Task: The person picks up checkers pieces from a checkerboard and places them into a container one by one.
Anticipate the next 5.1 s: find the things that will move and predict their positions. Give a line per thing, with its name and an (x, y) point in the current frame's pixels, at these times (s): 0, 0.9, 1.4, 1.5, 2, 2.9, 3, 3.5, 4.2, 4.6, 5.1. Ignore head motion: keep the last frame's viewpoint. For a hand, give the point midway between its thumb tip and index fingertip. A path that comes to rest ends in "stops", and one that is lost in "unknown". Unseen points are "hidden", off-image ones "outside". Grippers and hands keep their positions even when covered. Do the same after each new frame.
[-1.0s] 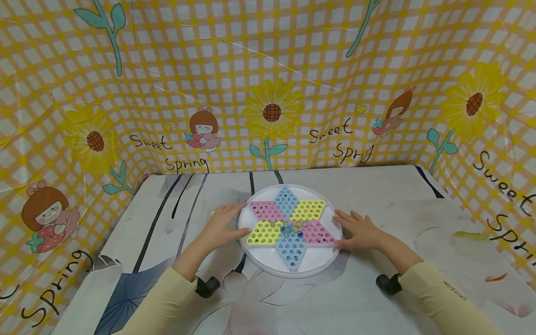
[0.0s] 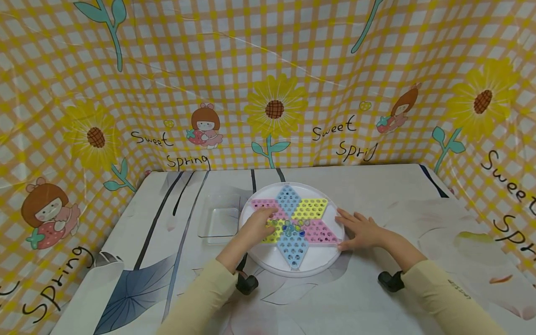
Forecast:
clear green glass marble: (274, 222) (274, 222) (274, 222) (274, 222) (274, 218) (270, 201) (268, 199) (257, 193) (236, 189) (226, 190) (215, 192)
left hand: (291, 218) (290, 223) (290, 223) (290, 223) (290, 217) (286, 202) (283, 201) (273, 194) (253, 190) (243, 190) (232, 191)

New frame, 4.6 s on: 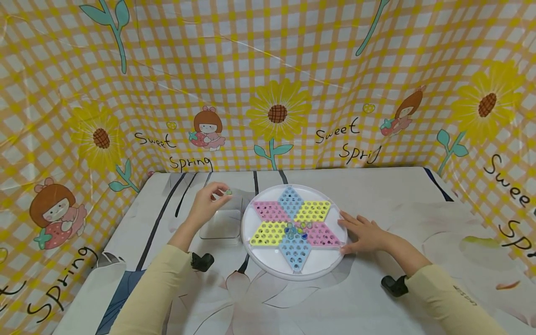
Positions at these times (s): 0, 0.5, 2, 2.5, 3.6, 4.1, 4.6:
clear green glass marble: (229, 192) (217, 194) (210, 207) (217, 223) stops
left hand: (246, 192) (234, 193) (226, 207) (228, 205) (263, 207) (284, 215) (295, 223)

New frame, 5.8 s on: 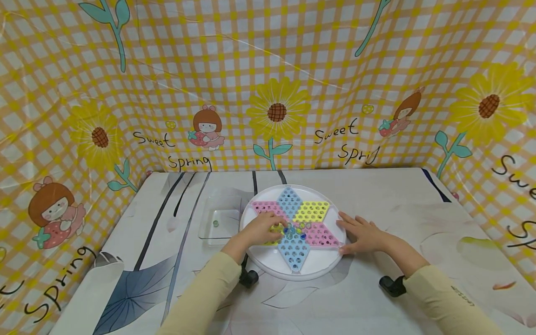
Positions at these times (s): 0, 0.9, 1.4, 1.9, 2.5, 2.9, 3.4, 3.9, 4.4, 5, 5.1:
blue glass marble: (286, 229) (285, 229) (285, 228) (281, 224) (274, 212) (268, 209) (255, 203) (245, 201) (234, 201) (224, 202) (223, 202)
left hand: (299, 231) (299, 233) (299, 230) (295, 224) (289, 214) (283, 209) (271, 204) (261, 201) (250, 201) (241, 202) (239, 203)

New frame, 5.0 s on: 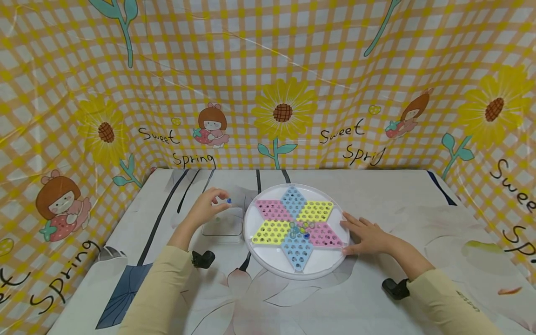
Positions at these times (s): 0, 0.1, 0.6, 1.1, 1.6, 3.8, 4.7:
blue glass marble: (229, 200) (227, 200) (221, 203) (216, 206) (215, 238) stops
left hand: (245, 201) (243, 201) (237, 204) (233, 208) (233, 206) (295, 222) (308, 236)

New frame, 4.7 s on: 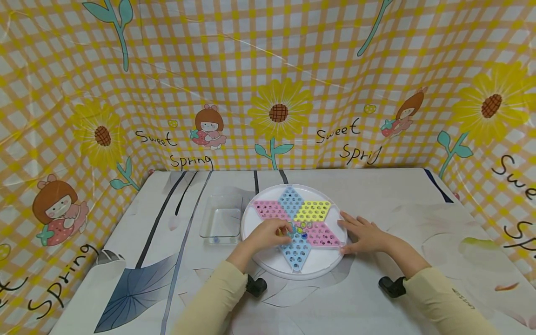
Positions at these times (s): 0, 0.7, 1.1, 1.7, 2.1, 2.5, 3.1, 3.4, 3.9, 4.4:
clear teal glass marble: (290, 234) (289, 233) (290, 233) (287, 230) (282, 224) (278, 219) (270, 213) (263, 210) (251, 206) (242, 205)
left hand: (306, 236) (304, 235) (304, 235) (303, 231) (298, 225) (293, 220) (286, 214) (280, 211) (267, 207) (258, 205)

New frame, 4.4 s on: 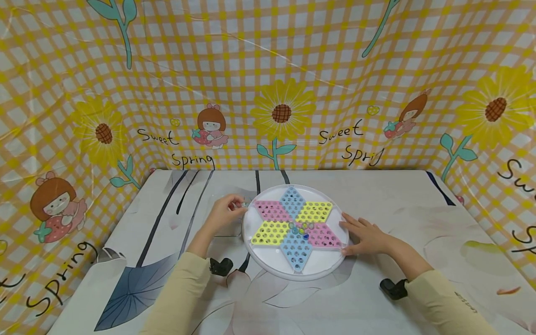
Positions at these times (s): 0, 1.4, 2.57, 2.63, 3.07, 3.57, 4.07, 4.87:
clear teal glass marble: (244, 205) (222, 207) stops
left hand: (260, 206) (239, 207) (237, 209) (238, 208) (247, 206) (263, 207) (280, 209) (298, 218)

